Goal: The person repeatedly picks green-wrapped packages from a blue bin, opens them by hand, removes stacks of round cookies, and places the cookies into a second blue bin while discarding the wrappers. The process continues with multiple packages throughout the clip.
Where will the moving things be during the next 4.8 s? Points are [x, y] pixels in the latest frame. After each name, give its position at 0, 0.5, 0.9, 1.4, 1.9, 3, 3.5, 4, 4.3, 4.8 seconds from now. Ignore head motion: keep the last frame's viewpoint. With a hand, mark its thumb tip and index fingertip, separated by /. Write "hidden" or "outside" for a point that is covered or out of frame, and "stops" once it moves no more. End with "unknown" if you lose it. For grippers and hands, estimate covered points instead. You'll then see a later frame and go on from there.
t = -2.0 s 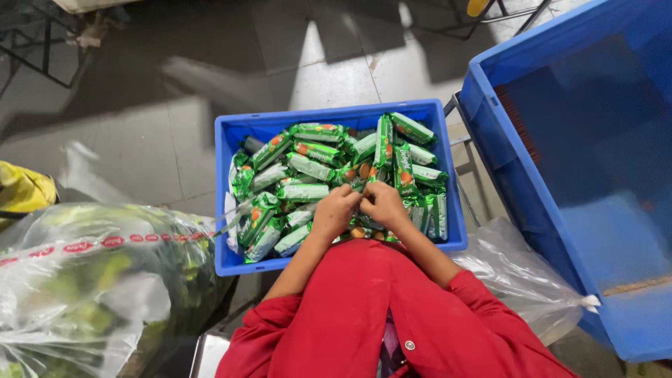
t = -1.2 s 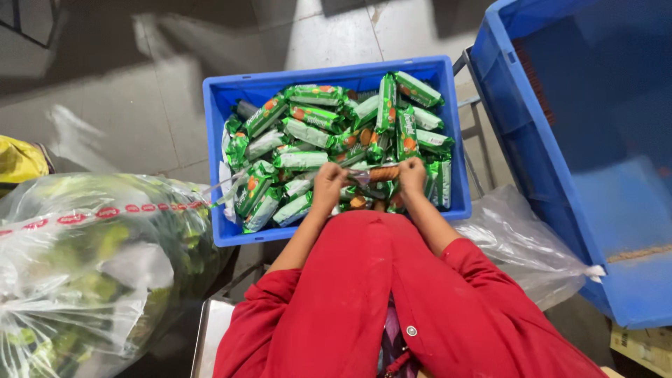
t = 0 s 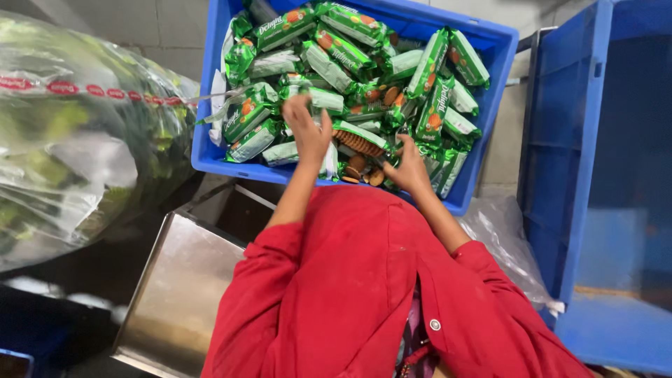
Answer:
green cookie package wrapper: [352, 132] [322, 132] [310, 133] [314, 118] [310, 95] [407, 59] [472, 70] [421, 73] [389, 86] [395, 95]
short stack of round cookies: [370, 149] [358, 142] [356, 142] [355, 140] [345, 153] [400, 142] [441, 155] outside [614, 206] [588, 195]
short stack of round cookies: [348, 140] [341, 140] [339, 139] [338, 130] [332, 131] [409, 115] [458, 126] [419, 115] [391, 119] [394, 130]
left hand: [323, 115]/[308, 100] [351, 149]/[352, 152] [350, 147]/[334, 145] [334, 140]/[332, 133] [323, 128]/[336, 125] [388, 98]/[408, 106] [434, 107]/[456, 117] [412, 103]/[429, 100] [382, 109]/[397, 104] [385, 117]/[402, 117]
right hand: [389, 164]/[400, 140] [370, 149]/[344, 141] [374, 151]/[346, 136] [368, 148]/[347, 122] [349, 161]/[340, 135] [415, 159]/[418, 147] [460, 175]/[466, 157] [646, 207]/outside [598, 217]/[621, 196] [581, 207]/[602, 184]

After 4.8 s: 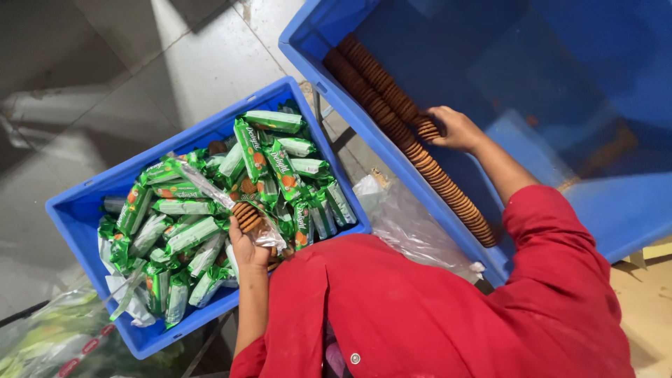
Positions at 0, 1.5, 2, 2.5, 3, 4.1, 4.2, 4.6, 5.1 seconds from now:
green cookie package wrapper: [222, 197] [232, 199] [243, 217] [251, 221] [260, 225] [271, 205] [265, 205] [254, 215] [410, 236]
short stack of round cookies: [247, 217] [257, 211] [289, 193] [264, 212] [330, 164] [460, 124] [455, 129] [437, 127] [437, 127]
left hand: [230, 217]/[244, 204] [214, 219]/[219, 214] [208, 216]/[205, 216] [230, 211]/[255, 199] [237, 218]/[225, 213] [276, 239]/[254, 214] [267, 238]/[256, 219] [247, 234]/[239, 227] [267, 247]/[259, 224]
right hand: [432, 140]/[427, 111] [244, 245]/[214, 233] [284, 229]/[263, 197] [259, 241]/[237, 229] [347, 194]/[333, 166] [462, 134]/[457, 115] [456, 130]/[449, 115] [275, 247]/[258, 213] [409, 239]/[414, 234]

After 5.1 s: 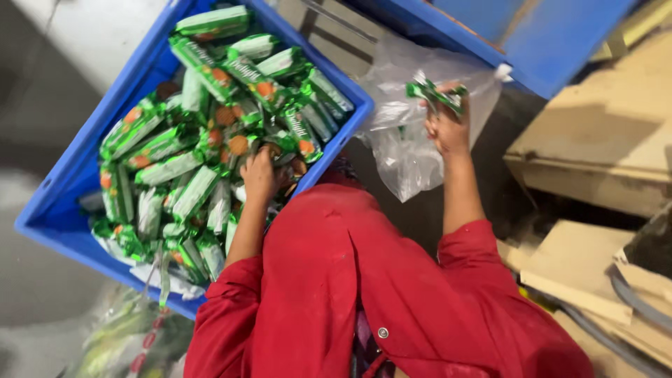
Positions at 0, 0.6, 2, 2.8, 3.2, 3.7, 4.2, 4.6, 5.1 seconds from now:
green cookie package wrapper: [255, 79] [255, 79] [260, 124] [225, 185] [228, 193] [238, 188] [245, 184] [255, 181] [257, 173]
left hand: [283, 170]/[267, 148] [264, 189]/[253, 172] [263, 134]/[254, 102] [237, 170]/[212, 163] [248, 178]/[224, 166] [257, 176]/[242, 152] [240, 163]/[229, 157] [242, 168]/[238, 169] [245, 173]/[241, 174]
right hand: [439, 99]/[443, 93] [428, 114]/[429, 106] [282, 124]/[274, 112] [231, 180]/[229, 173] [233, 189]/[234, 183] [245, 191]/[244, 188] [235, 167]/[235, 162] [246, 165]/[248, 157] [247, 148]/[250, 148]

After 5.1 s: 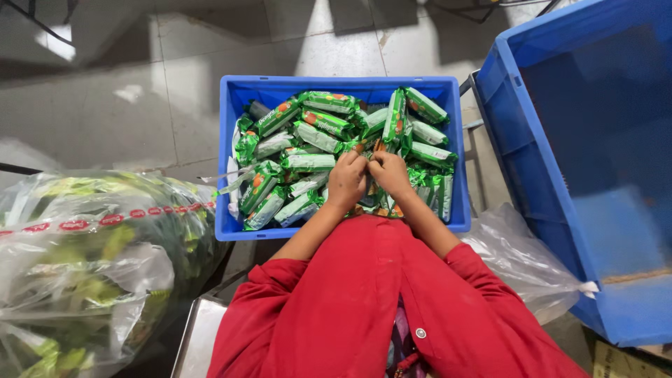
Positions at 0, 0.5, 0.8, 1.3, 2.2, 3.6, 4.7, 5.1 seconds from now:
green cookie package wrapper: [370, 178] [373, 163] [367, 161] [365, 159] [370, 168] [378, 167] [369, 179] [360, 171]
long stack of round cookies: hidden hidden hidden hidden hidden [377, 168] [362, 194] [346, 190]
left hand: [363, 171]/[363, 168] [372, 175]/[367, 143] [357, 166]/[371, 151] [373, 178]/[360, 143] [379, 180]/[374, 156] [362, 164]/[363, 160] [369, 169]/[374, 156] [348, 163]/[358, 144]
right hand: [372, 163]/[371, 165] [398, 141]/[400, 151] [382, 162]/[393, 141] [375, 171]/[379, 164] [378, 170]/[385, 172] [395, 156]/[396, 155] [402, 136]/[399, 139] [438, 124]/[437, 124]

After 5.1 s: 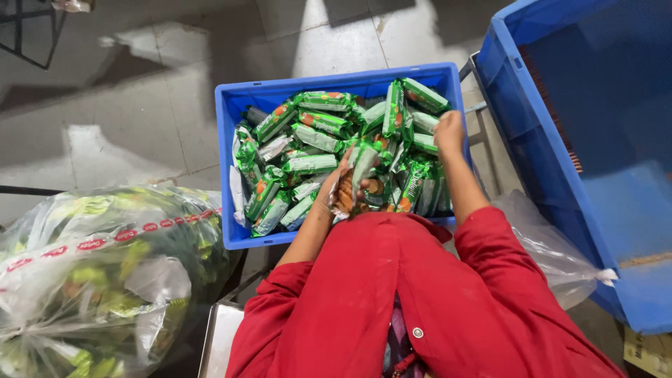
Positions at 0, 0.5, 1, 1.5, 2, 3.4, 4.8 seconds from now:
green cookie package wrapper: [359, 170] [349, 164] [366, 173] [371, 183] [353, 186] [346, 181] [333, 198]
long stack of round cookies: [346, 191] [357, 186] [360, 178] [357, 184] [347, 176] [367, 178] [585, 201]
left hand: [346, 164]/[356, 143] [339, 158]/[335, 145] [359, 161]/[350, 142] [351, 166]/[358, 150] [334, 159]/[341, 149] [346, 147]/[367, 153] [326, 180]/[337, 179]
right hand: [438, 114]/[437, 114] [351, 161]/[359, 159] [380, 149]/[381, 154] [376, 145]/[382, 141] [357, 197]/[352, 158] [378, 214]/[382, 164] [601, 226]/[587, 179]

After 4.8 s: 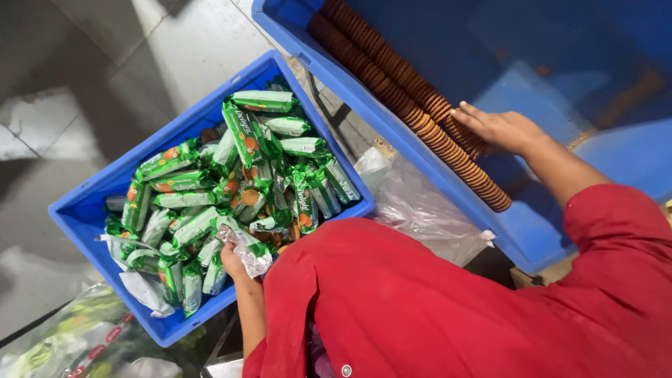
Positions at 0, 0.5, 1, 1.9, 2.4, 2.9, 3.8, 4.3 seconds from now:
green cookie package wrapper: [245, 248] [247, 236] [216, 226] [434, 221] hidden hidden hidden hidden
torn green wrapper: hidden hidden hidden hidden [270, 238] [307, 211] [437, 235] [408, 233]
left hand: [228, 236]/[239, 228] [232, 227]/[240, 217] [210, 239]/[196, 226] [287, 234]/[291, 218] [261, 257]/[269, 245] [233, 229]/[237, 222] [379, 250]/[388, 219] [367, 210]/[367, 206]
right hand: [489, 150]/[455, 112] [487, 126]/[455, 109] [310, 173]/[296, 150] [430, 237]/[441, 227] [441, 215]/[451, 207] [377, 270]/[389, 263] [460, 262]/[450, 264] [413, 244]/[419, 237]

